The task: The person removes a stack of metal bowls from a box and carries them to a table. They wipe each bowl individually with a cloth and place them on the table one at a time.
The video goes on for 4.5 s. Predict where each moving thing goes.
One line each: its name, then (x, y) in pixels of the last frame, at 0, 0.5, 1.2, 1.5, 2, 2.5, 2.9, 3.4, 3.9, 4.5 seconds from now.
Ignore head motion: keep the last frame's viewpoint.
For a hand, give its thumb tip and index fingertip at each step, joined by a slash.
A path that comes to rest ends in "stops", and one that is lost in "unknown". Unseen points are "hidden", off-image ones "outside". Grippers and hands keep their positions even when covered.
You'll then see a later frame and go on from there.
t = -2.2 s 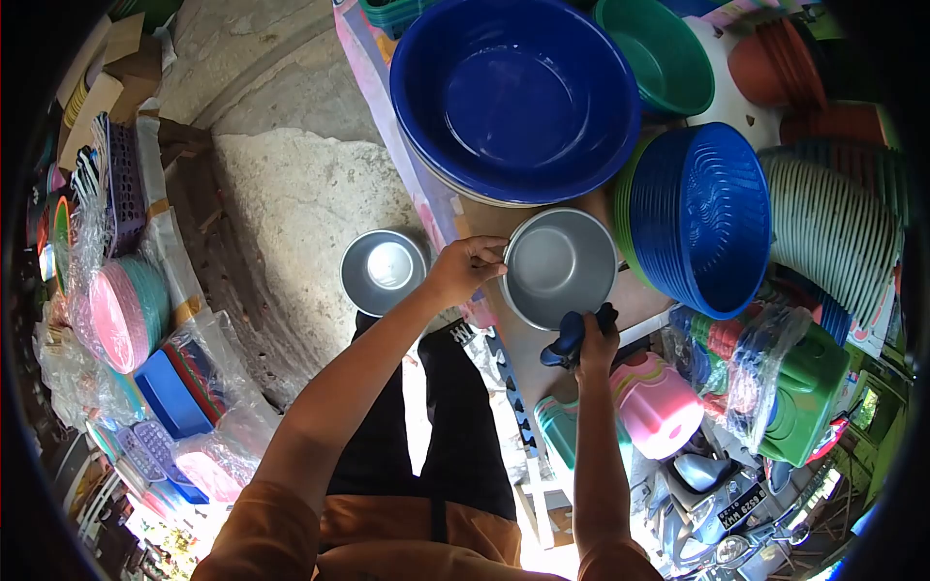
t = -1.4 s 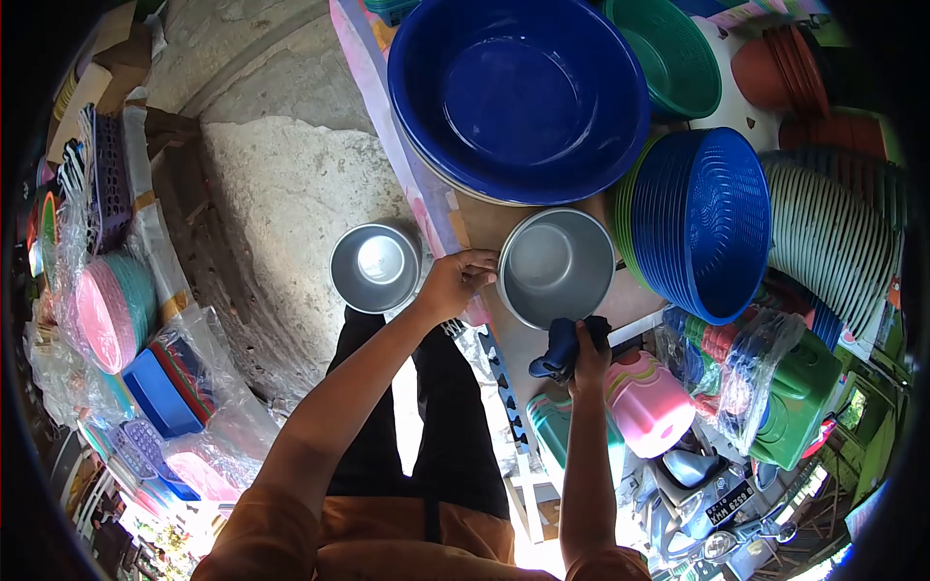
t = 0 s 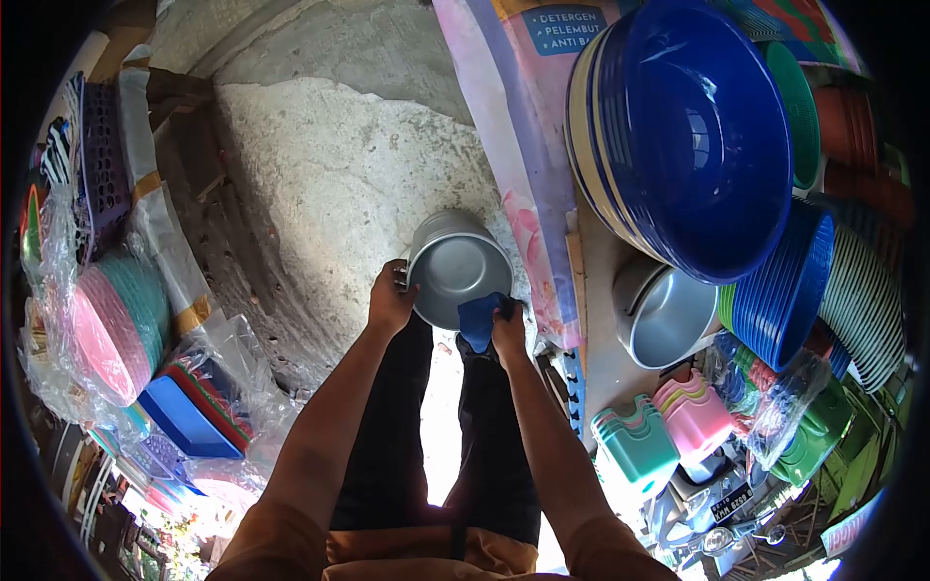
dark blue cloth: (480, 320) (482, 342) (705, 496) (706, 570) (818, 548) hidden (823, 545) (822, 499) hidden hidden
silver-grey bowl: (459, 280) (460, 297) (660, 557) outside hidden hidden hidden hidden hidden hidden
left hand: (414, 286)/(403, 265) (412, 294)/(403, 277) (604, 546)/(544, 553) outside unknown
right hand: (495, 310)/(503, 299) (501, 334)/(511, 322) (683, 526)/(688, 497) outside/(718, 556) unknown

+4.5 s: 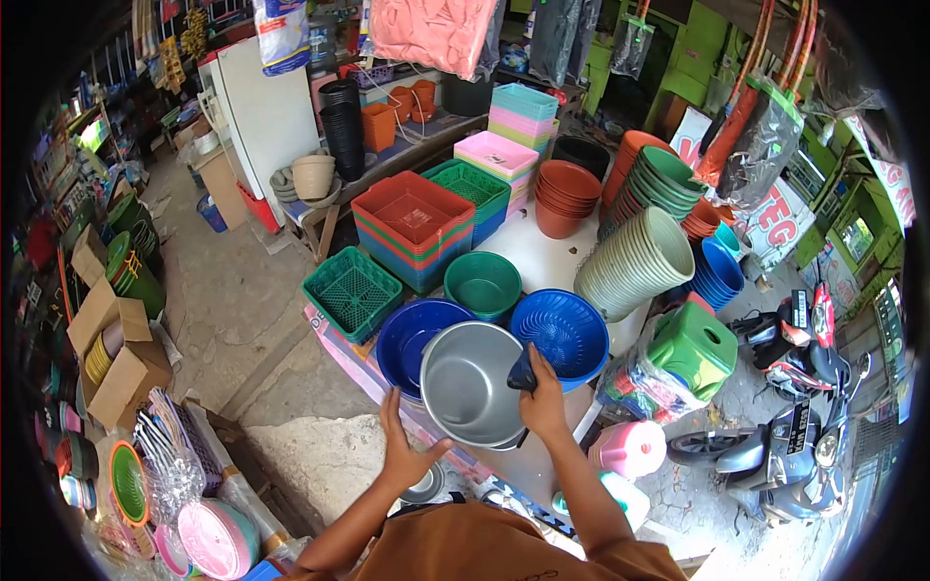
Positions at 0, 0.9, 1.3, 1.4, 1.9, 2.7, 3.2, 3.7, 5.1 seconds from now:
dark blue cloth: (523, 370) (428, 411) (438, 455) (455, 458) (513, 437) (466, 421) (524, 400) (479, 404) (539, 438)
silver-grey bowl: (475, 383) (486, 406) (474, 420) (473, 419) (472, 411) (458, 417) (457, 395) (468, 432) (510, 413)
left hand: (448, 443)/(413, 404) (398, 428)/(431, 405) (408, 424)/(440, 427) (413, 420)/(440, 419) (432, 418)/(411, 391) (404, 409)/(433, 414) (389, 385)/(426, 375) (449, 401)/(469, 409) (462, 423)/(461, 416)
right hand: (528, 392)/(528, 346) (436, 461)/(404, 421) (456, 498)/(421, 484) (470, 505)/(436, 490) (515, 460)/(486, 446) (468, 470)/(445, 417) (514, 407)/(512, 391) (468, 436)/(466, 396) (536, 418)/(537, 414)

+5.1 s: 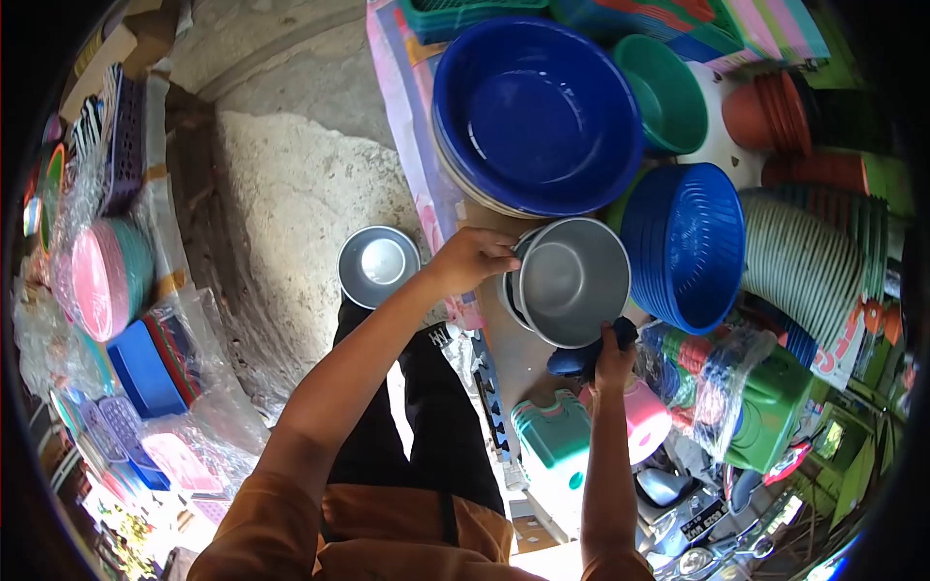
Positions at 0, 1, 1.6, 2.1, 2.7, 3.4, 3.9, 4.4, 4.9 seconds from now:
dark blue cloth: (584, 353) (581, 364) (461, 361) (399, 307) (390, 320) (391, 317) (433, 370) (574, 352) (334, 559)
silver-grey bowl: (379, 267) (379, 267) (379, 267) (383, 271) (373, 281) (447, 298) (523, 326) (536, 345) (565, 362)
left hand: (514, 263)/(516, 247) (508, 269)/(509, 258) (380, 306)/(379, 288) (346, 256)/(346, 234) (347, 247)/(334, 245) (307, 267)/(293, 312) (136, 313)/(217, 368) unknown
right hand: (604, 326)/(607, 319) (587, 337)/(596, 329) (465, 361)/(473, 353) (404, 300)/(415, 295) (403, 315)/(420, 310) (334, 357)/(366, 293) (391, 464)/(406, 347) (445, 417)/(552, 285) (805, 552)/(319, 307)

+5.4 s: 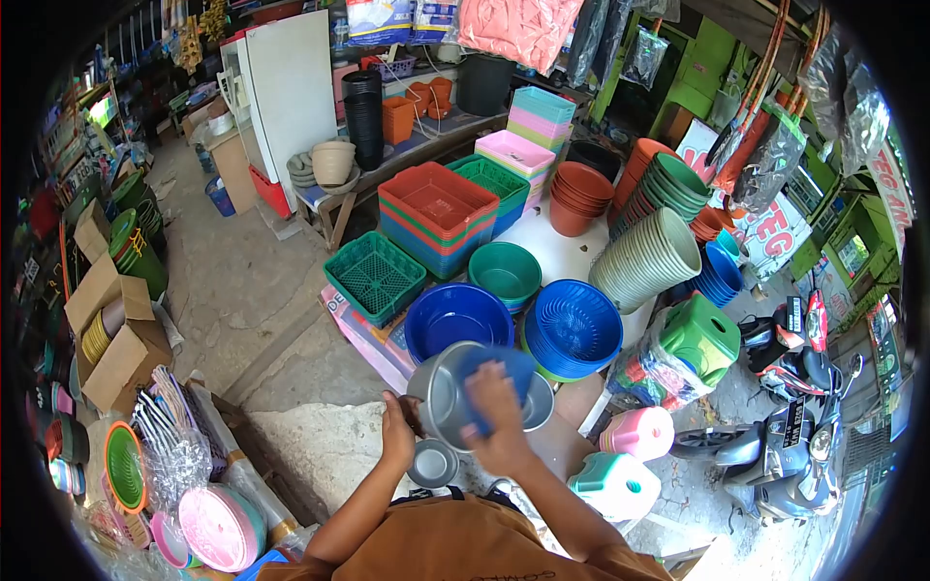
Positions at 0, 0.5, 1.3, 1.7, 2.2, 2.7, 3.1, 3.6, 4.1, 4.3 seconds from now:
dark blue cloth: (494, 382) (498, 357) (477, 410) (469, 427) (457, 400) (501, 365) (442, 391) (493, 388) (529, 447) (541, 451)
silver-grey bowl: (455, 395) (480, 408) (469, 376) (443, 417) (448, 395) (441, 384) (432, 368) (439, 395) (455, 414) (492, 432)
left hand: (386, 393)/(420, 408) (430, 409)/(425, 417) (436, 408)/(434, 417) (443, 449)/(429, 423) (407, 389)/(425, 391) (372, 370)/(405, 370) (380, 363)/(419, 359) (426, 397)/(427, 384) (474, 454)/(472, 442) (495, 479)/(498, 467)
right hand: (471, 429)/(472, 386) (490, 377)/(500, 348) (460, 438)/(461, 399) (479, 444)/(454, 423) (457, 450)/(434, 397) (509, 370)/(495, 369) (423, 429)/(425, 385) (489, 397)/(484, 395) (538, 422)/(531, 426) (533, 435)/(537, 438)

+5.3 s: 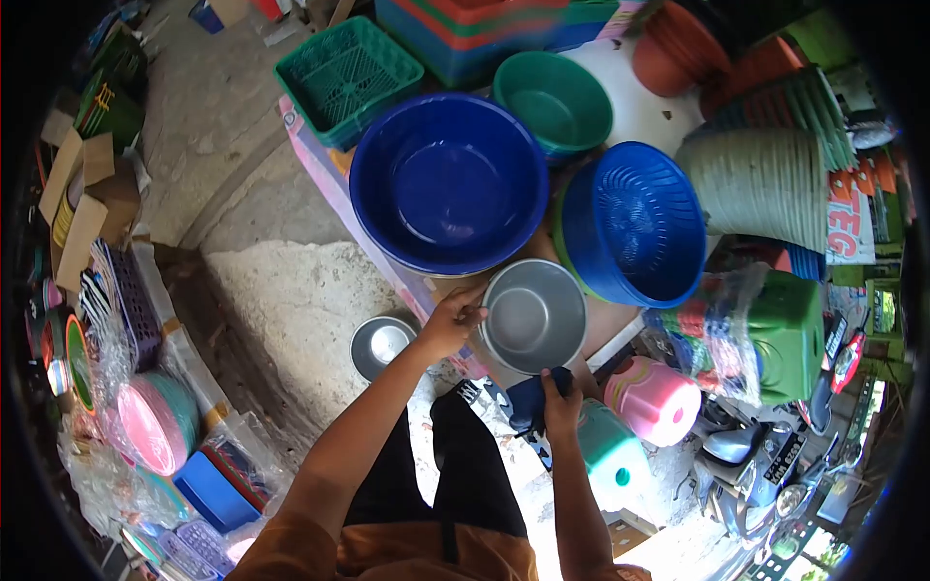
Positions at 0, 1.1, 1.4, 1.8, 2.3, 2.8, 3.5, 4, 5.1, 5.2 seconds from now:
dark blue cloth: (535, 399) (515, 401) (442, 406) (415, 374) (413, 378) (431, 394) (476, 371) (450, 415) (380, 568) (450, 568)
silver-grey bowl: (384, 349) (384, 349) (384, 349) (384, 349) (388, 354) (377, 372) (432, 418) (479, 426) (534, 438) (515, 453)
left hand: (485, 312)/(485, 282) (449, 324)/(446, 306) (374, 382)/(372, 371) (355, 359)/(345, 343) (357, 337)/(353, 330) (335, 350)/(328, 370) (316, 440)/(309, 461) (235, 447)/(296, 473) (368, 431)/(399, 394) (343, 429)/(388, 429)
right hand: (545, 372)/(546, 375) (515, 391)/(520, 387) (448, 407)/(454, 402) (422, 367)/(428, 363) (420, 369)/(431, 367) (441, 395)/(450, 388) (458, 429)/(446, 373) (423, 478)/(430, 406) (413, 580)/outside (439, 575)/outside

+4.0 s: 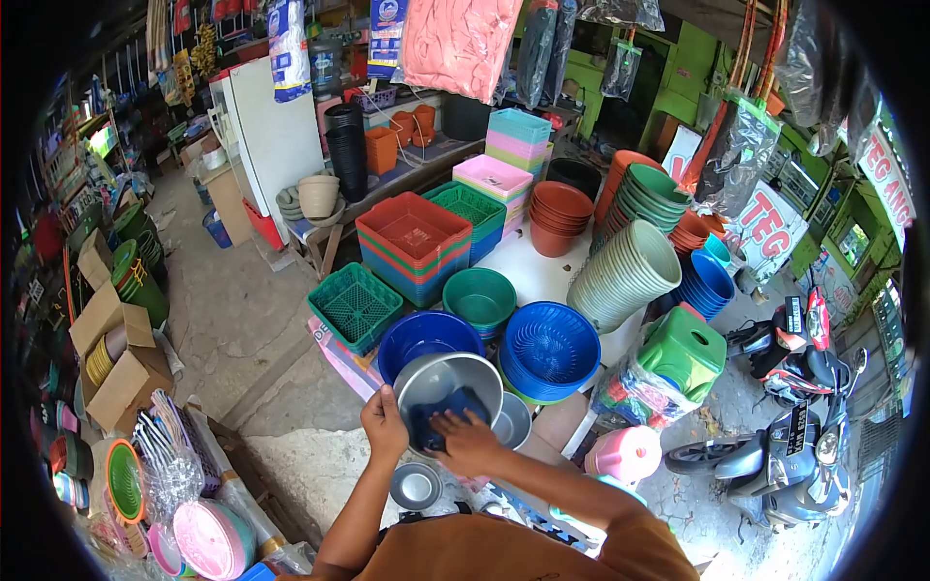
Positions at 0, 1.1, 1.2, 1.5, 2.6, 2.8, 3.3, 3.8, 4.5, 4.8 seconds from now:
dark blue cloth: (443, 417) (422, 415) (438, 400) (492, 394) (508, 409) (505, 416) (544, 403) (478, 415) (482, 404) (469, 422)
silver-grey bowl: (448, 399) (483, 427) (474, 430) (452, 418) (459, 402) (461, 395) (452, 376) (452, 388) (456, 433) (462, 398)
left hand: (386, 389)/(395, 413) (415, 413)/(423, 406) (408, 406)/(421, 413) (386, 404)/(404, 426) (388, 400)/(410, 403) (393, 397)/(415, 398) (393, 393)/(418, 397) (435, 408)/(456, 415) (451, 427)/(443, 417) (424, 389)/(439, 396)
right hand: (439, 449)/(436, 418) (436, 458)/(410, 410) (443, 443)/(423, 393) (485, 409)/(506, 377) (504, 427)/(519, 398) (501, 426)/(519, 399) (532, 418)/(539, 401) (458, 441)/(465, 390) (503, 432)/(479, 380) (468, 467)/(445, 413)

